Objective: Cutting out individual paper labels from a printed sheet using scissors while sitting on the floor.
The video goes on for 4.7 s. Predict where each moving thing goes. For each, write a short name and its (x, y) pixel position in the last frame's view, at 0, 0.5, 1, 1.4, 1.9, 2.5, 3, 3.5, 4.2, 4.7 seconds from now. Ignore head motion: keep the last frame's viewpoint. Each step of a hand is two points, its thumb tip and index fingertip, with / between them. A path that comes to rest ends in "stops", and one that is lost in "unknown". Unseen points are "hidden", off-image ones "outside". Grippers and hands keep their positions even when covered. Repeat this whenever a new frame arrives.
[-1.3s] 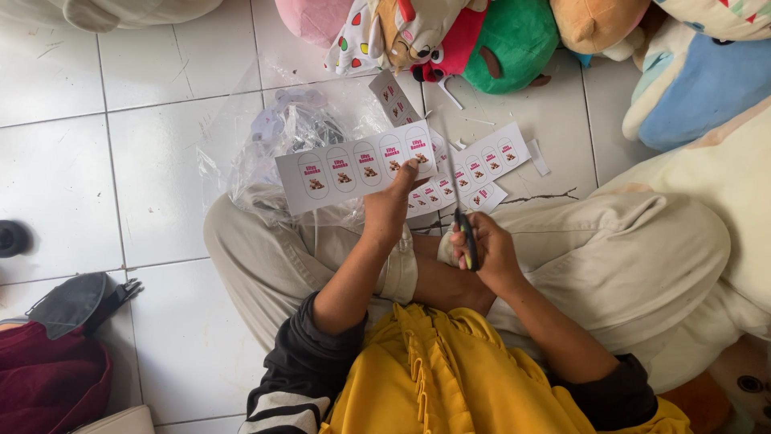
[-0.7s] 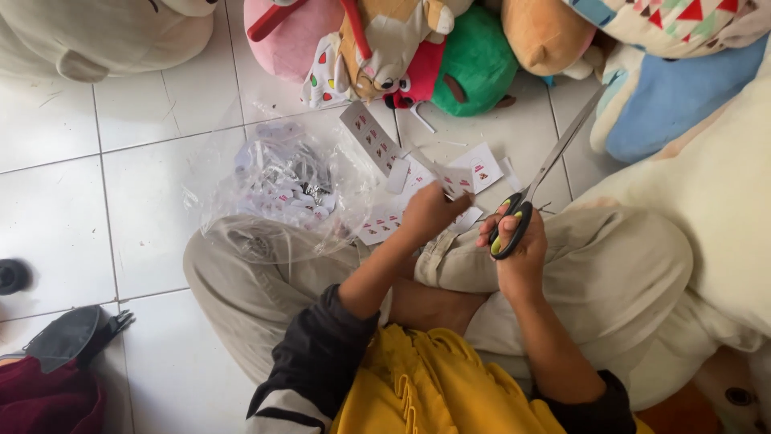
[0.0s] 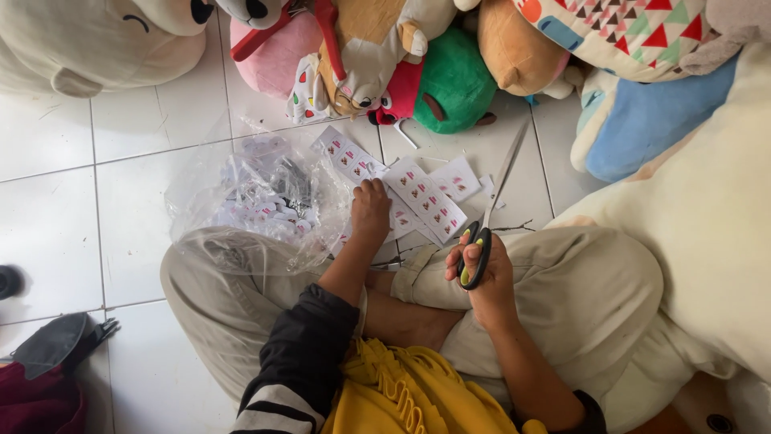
black and yellow scissors: (485, 224) (465, 219) (420, 242) (397, 258) (398, 258) (399, 254) stops
small single paper label: (367, 188) (361, 184) (359, 210) (344, 206) (350, 210) (345, 208) (341, 206) stops
left hand: (387, 204)/(374, 189) (367, 200)/(360, 181) (373, 214)/(374, 206) (369, 212)/(363, 201) (367, 218)/(361, 206) (365, 216)/(360, 204) (360, 213)/(356, 202) stops
right hand: (471, 243)/(466, 241) (453, 235)/(450, 240) (409, 300)/(413, 253) (395, 322)/(390, 266) (397, 320)/(393, 268) (394, 311)/(397, 267) (397, 303)/(403, 268) (396, 303)/(402, 270) (395, 298)/(404, 270) (394, 296)/(404, 271)

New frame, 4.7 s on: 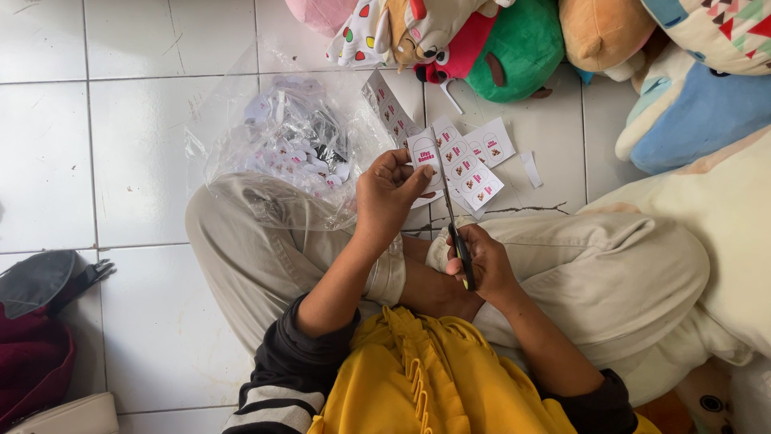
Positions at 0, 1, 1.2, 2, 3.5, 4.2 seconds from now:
small single paper label: (425, 160) (424, 159) (424, 159) (413, 168) (444, 194) (443, 193)
left hand: (429, 170)/(421, 158) (428, 169)/(421, 158) (427, 170)/(420, 158) (413, 155)/(414, 170) (443, 189)/(437, 198) (442, 188)/(434, 198)
right hand: (446, 266)/(451, 242) (445, 259)/(453, 242) (446, 260)/(454, 245) (442, 266)/(451, 250) (462, 278)/(445, 239) (459, 273)/(447, 240)

